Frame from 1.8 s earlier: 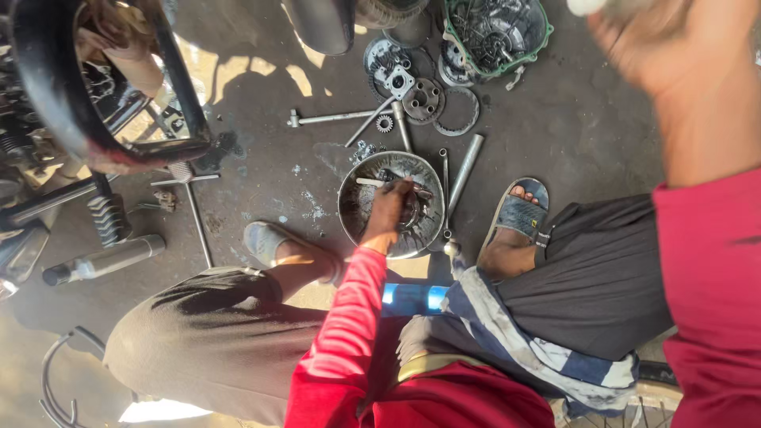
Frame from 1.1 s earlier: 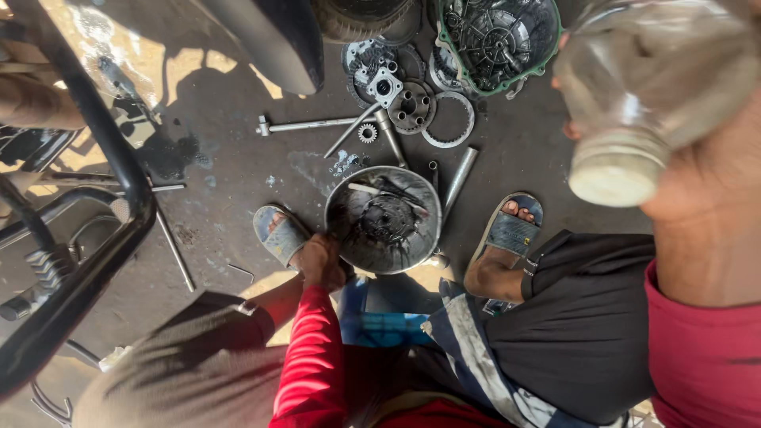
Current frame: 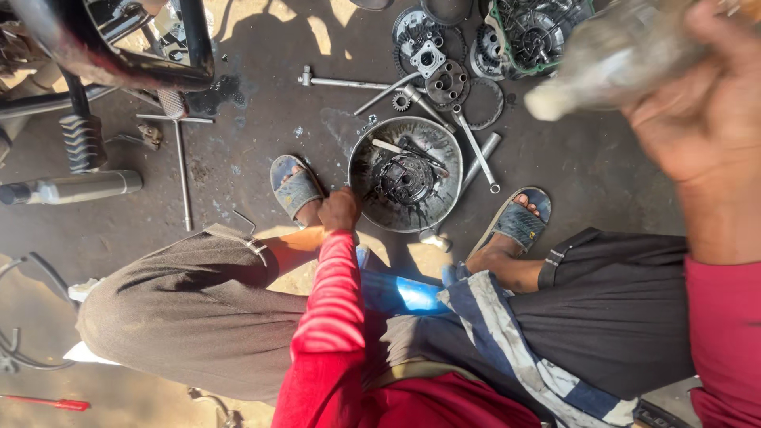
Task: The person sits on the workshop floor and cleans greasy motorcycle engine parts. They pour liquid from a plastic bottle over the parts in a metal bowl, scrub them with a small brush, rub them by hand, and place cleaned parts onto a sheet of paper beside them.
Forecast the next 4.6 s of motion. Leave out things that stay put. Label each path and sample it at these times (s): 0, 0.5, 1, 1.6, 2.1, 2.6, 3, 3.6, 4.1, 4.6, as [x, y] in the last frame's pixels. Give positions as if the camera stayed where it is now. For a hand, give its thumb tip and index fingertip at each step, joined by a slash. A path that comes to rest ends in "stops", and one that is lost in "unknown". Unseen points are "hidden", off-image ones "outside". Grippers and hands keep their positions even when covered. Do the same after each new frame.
clear plastic bottle: [630, 53] [593, 64] [610, 98] [592, 86] [575, 72] [500, 100] [529, 80] [516, 73] [469, 35] [508, 76]
handful of small bolts and metal parts: hidden [419, 170] [431, 169] [439, 174] [438, 175] [428, 156] [434, 162] hidden hidden hidden
left hand: [350, 184]/[347, 194] [406, 157]/[419, 153] [414, 149]/[443, 147] [438, 152]/[445, 157] [441, 154]/[443, 147] [413, 131]/[433, 127] [430, 141]/[438, 126] [424, 134]/[429, 153] [359, 12]/[373, 22] [432, 139]/[442, 139]
right hand: [708, 13]/outside [519, 121]/[550, 65] [537, 138]/[576, 94] [512, 143]/[540, 98] [507, 136]/[530, 90] [516, 106]/[513, 85] [518, 109]/[538, 63] [484, 126]/[485, 101] [453, 62]/[456, 27] [483, 125]/[487, 107]

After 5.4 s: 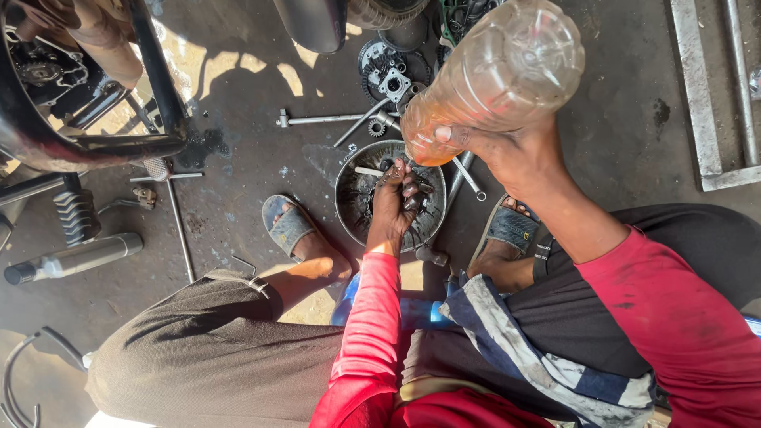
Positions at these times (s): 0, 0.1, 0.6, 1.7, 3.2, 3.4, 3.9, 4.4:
clear plastic bottle: [497, 81] [497, 79] [505, 80] [495, 85] [501, 85] [506, 83] [490, 93] [479, 99]
left hand: [396, 163]/[403, 167] [388, 158]/[398, 171] [376, 156]/[409, 146] [405, 168]/[411, 163] [414, 167]/[420, 165] [416, 167]/[420, 160] [388, 161]/[404, 164] [403, 168]/[413, 158]
right hand: [449, 137]/[465, 94] [447, 138]/[464, 95] [452, 134]/[464, 90] [443, 140]/[457, 94] [449, 135]/[466, 83] [451, 128]/[469, 82] [443, 143]/[454, 99] [438, 146]/[453, 104]

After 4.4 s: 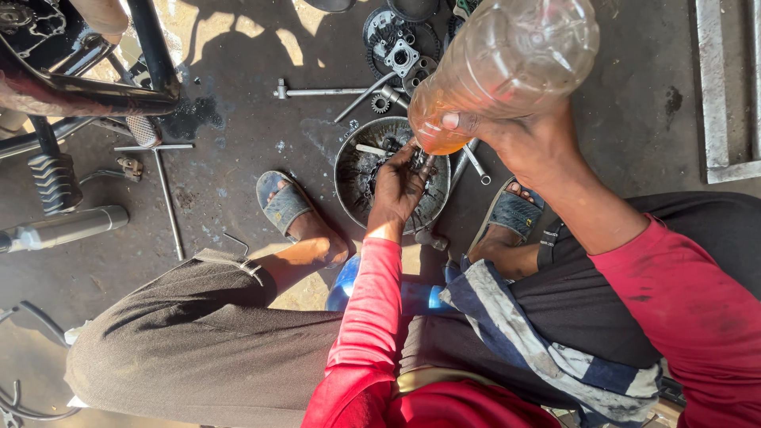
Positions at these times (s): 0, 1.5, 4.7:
clear plastic bottle: [505, 69] [599, 30] hidden
left hand: [407, 148]/[417, 138] [392, 185]/[390, 182] [404, 161]/[403, 155]
right hand: [456, 122]/[475, 74] [741, 4]/outside outside

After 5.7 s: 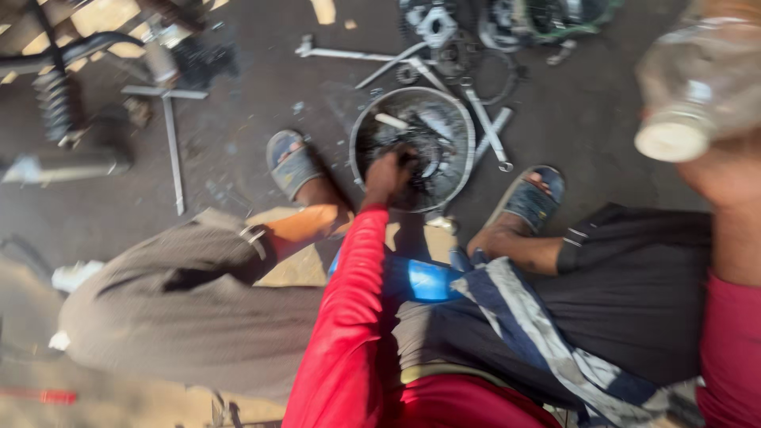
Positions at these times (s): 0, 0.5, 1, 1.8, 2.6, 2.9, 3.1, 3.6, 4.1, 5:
clear plastic bottle: [702, 83] hidden hidden [669, 96] [673, 92] [687, 83] [710, 93] [702, 94] [725, 83] [746, 75]
round clutch assembly: [416, 158] [416, 158] [416, 158] [416, 158] [412, 159] [414, 157] [412, 154] [399, 133] [395, 125] [417, 57]
left hand: [420, 160]/[417, 144] [431, 150]/[419, 120] [425, 154]/[419, 135] [394, 151]/[381, 128] [398, 168]/[401, 143] [392, 175]/[394, 146] [387, 166]/[387, 142] [377, 141]/[374, 118] [371, 131]/[359, 120] [404, 73]/[382, 71]

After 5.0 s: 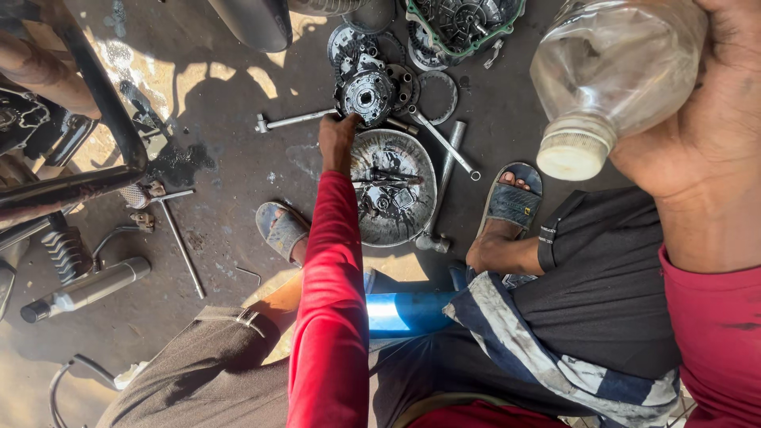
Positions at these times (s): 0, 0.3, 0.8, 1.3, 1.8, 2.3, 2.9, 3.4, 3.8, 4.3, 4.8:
clear plastic bottle: [612, 74] [619, 84] [605, 90] [607, 82] [603, 87] [604, 89] [604, 96] stops
left hand: [359, 115]/[341, 118] [350, 112]/[332, 111] [381, 197]/[357, 180] [393, 195]/[382, 180] [393, 185]/[375, 171] [380, 180]/[375, 174] [384, 188]/[394, 168] [393, 192]/[398, 174] [403, 203]/[415, 173] [426, 209]/[416, 180] [412, 190]/[418, 190]
right hand: [700, 5]/[653, 13] [699, 20]/[628, 19] [682, 33]/[610, 27] [703, 18]/[622, 16] [703, 23]/[618, 23] [707, 22]/[624, 24] [695, 32]/[617, 27] [697, 22]/[614, 26] [713, 14]/[614, 22] [696, 21]/[618, 26] [690, 35]/[611, 27]

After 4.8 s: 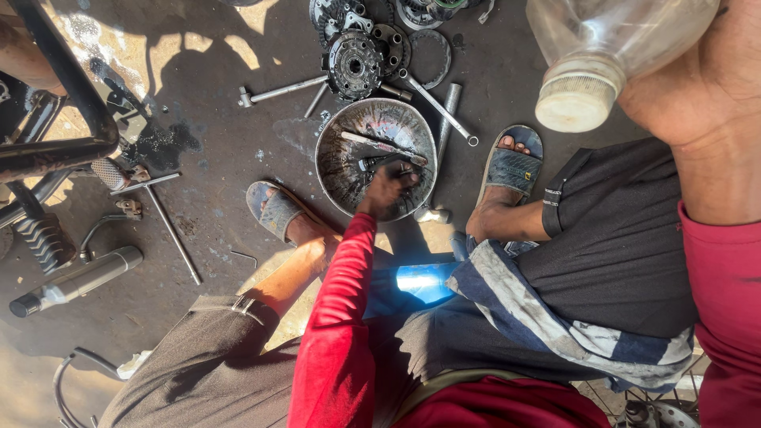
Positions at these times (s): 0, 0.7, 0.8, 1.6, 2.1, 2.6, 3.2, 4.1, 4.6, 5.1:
clear plastic bottle: [612, 42] [612, 47] [612, 48] [598, 50] [513, 39] [550, 15] [558, 16] stops
handful of small bolts and metal parts: [404, 176] [398, 178] [396, 177] [398, 173] [392, 169] [405, 155] [409, 153] [411, 154] [421, 150] [412, 154]
left hand: [407, 163]/[413, 162] [393, 178]/[401, 160] [391, 176]/[400, 159] [402, 163]/[401, 153] [378, 151]/[386, 146] [386, 137]/[405, 134] [389, 136]/[409, 134] [421, 142]/[421, 137] [427, 129]/[430, 142] [407, 133]/[412, 129]
right hand: outside outside outside outside [556, 15]/outside [495, 69]/outside [501, 78]/[530, 12] [487, 99]/[505, 34] [483, 87]/[509, 21] [481, 90]/[504, 17]

